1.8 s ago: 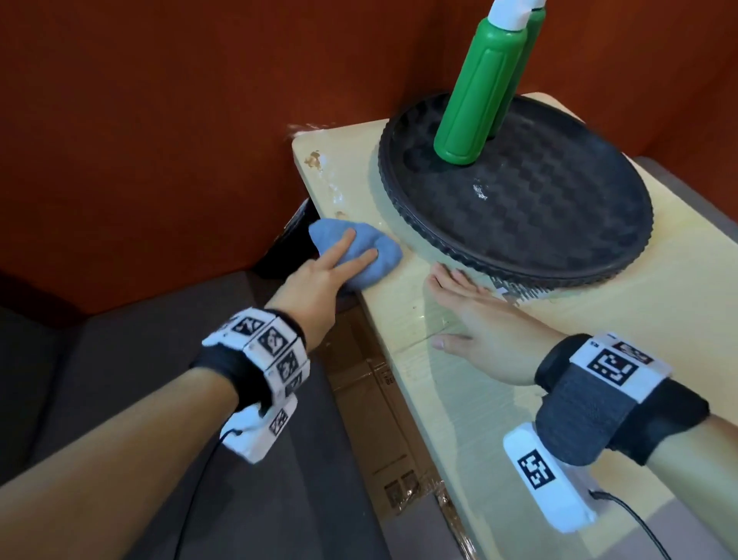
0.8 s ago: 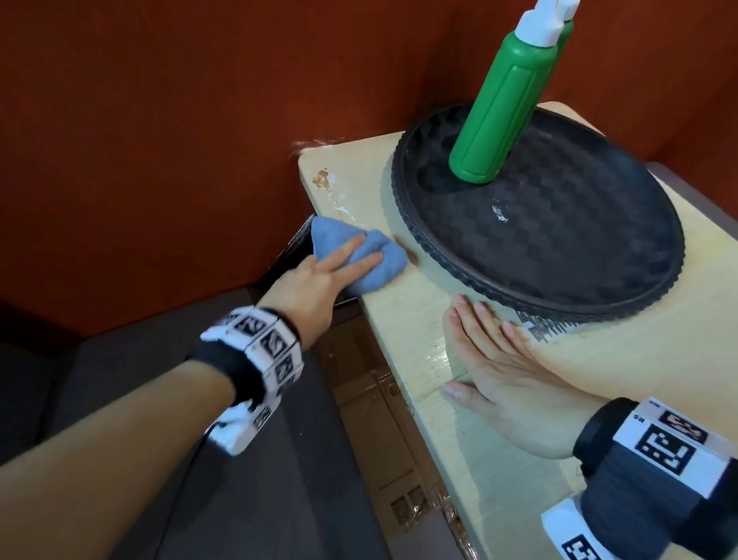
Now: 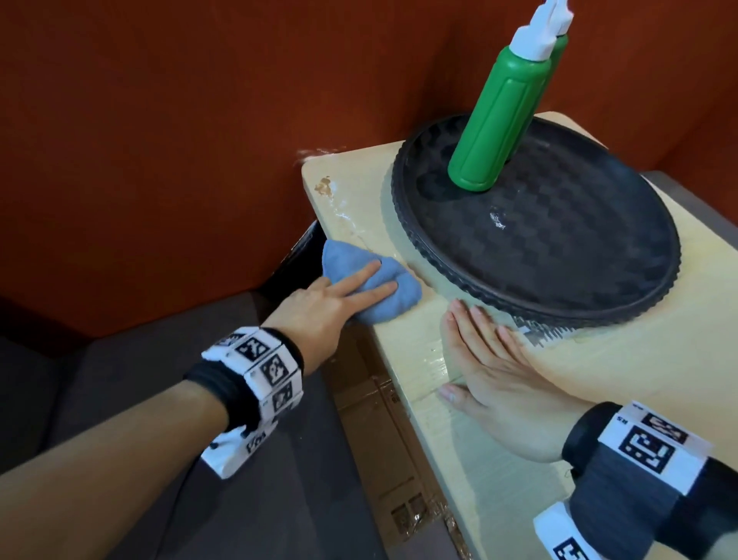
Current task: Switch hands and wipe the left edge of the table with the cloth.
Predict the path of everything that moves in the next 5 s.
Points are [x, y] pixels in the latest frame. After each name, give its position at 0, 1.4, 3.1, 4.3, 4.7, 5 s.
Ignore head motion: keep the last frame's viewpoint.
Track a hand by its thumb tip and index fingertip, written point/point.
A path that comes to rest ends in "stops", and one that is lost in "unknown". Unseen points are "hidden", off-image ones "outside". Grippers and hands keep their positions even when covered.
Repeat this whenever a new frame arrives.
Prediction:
blue cleaning cloth: [371, 281] [378, 280] [417, 360] [373, 279] [359, 249] [349, 229]
left hand: [330, 313]/[391, 276] [350, 315]/[407, 274] [395, 397]/[444, 353] [339, 316]/[397, 282] unknown
right hand: [440, 383]/[446, 315] [436, 376]/[447, 310] [439, 387]/[439, 316] [458, 374]/[436, 316] unknown

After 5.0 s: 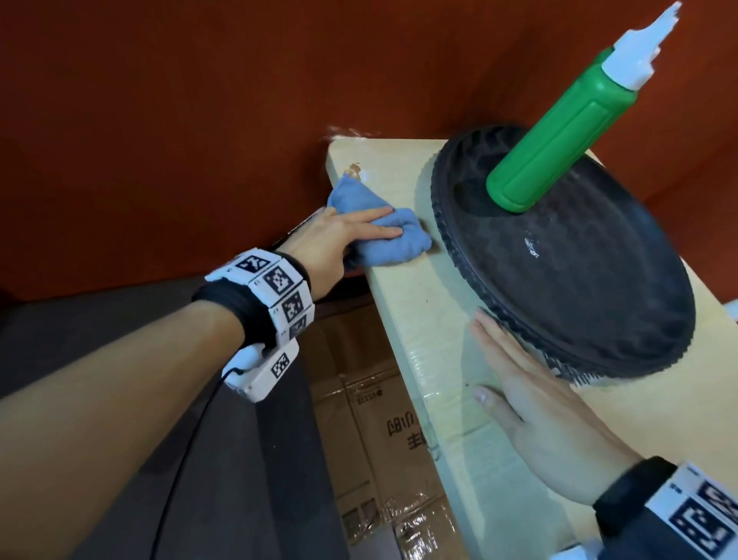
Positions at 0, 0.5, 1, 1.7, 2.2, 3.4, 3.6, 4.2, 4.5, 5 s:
blue cleaning cloth: [382, 230] [367, 190] [374, 202] [362, 179] [358, 162] [361, 185] [359, 167] [361, 180] [360, 161] [361, 154]

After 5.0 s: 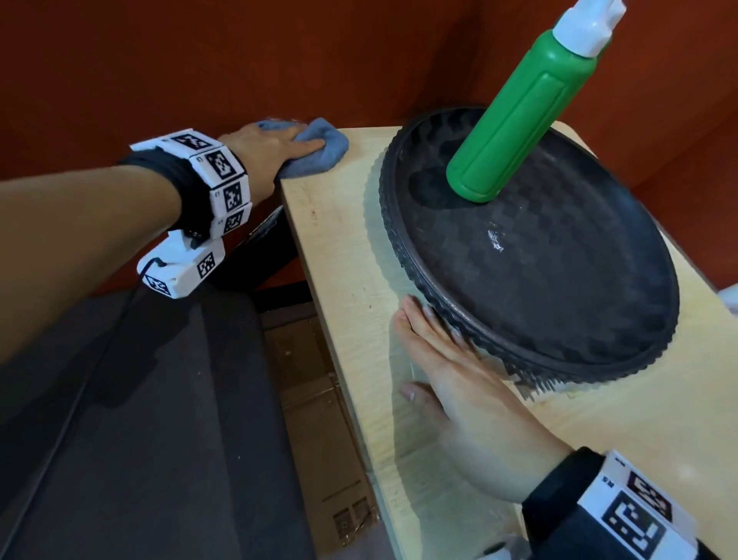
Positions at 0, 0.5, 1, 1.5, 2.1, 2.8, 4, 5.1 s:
blue cleaning cloth: [307, 147] [328, 246] [297, 165] [306, 185] [308, 191] [358, 370] [425, 553] [267, 301]
left hand: [268, 181]/[330, 139] [280, 278]/[354, 230] [268, 206]/[312, 154] [275, 227]/[326, 183] [270, 233]/[328, 186] [296, 428]/[396, 379] outside/[453, 554] [252, 357]/[263, 280]
right hand: [400, 382]/[394, 302] [400, 381]/[392, 302] [402, 381]/[393, 305] [403, 383]/[395, 305] [395, 383]/[401, 309] [409, 363]/[398, 309] [457, 311]/[408, 300] [599, 354]/[474, 342]

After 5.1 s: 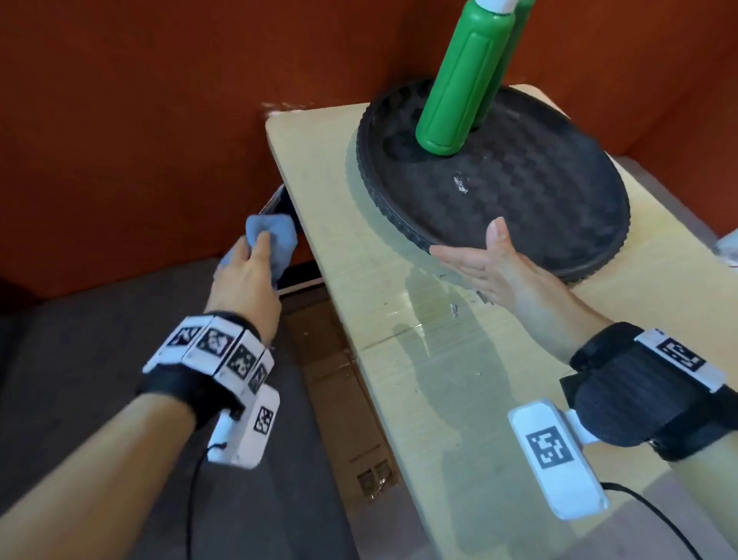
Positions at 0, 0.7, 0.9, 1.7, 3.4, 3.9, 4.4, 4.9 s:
blue cleaning cloth: [270, 242] [330, 216] [330, 263] [426, 442] [267, 339] [155, 403] [558, 264] [563, 240]
left hand: [262, 286]/[266, 227] [331, 249]/[368, 211] [327, 314]/[359, 259] [413, 491]/[466, 465] [226, 335]/[236, 284] [92, 332]/[132, 298] [531, 220]/[508, 241] [549, 226]/[544, 229]
right hand: [497, 220]/[428, 248] [550, 206]/[451, 241] [570, 207]/[461, 241] [548, 272]/[447, 292] [568, 358]/[474, 333] unknown

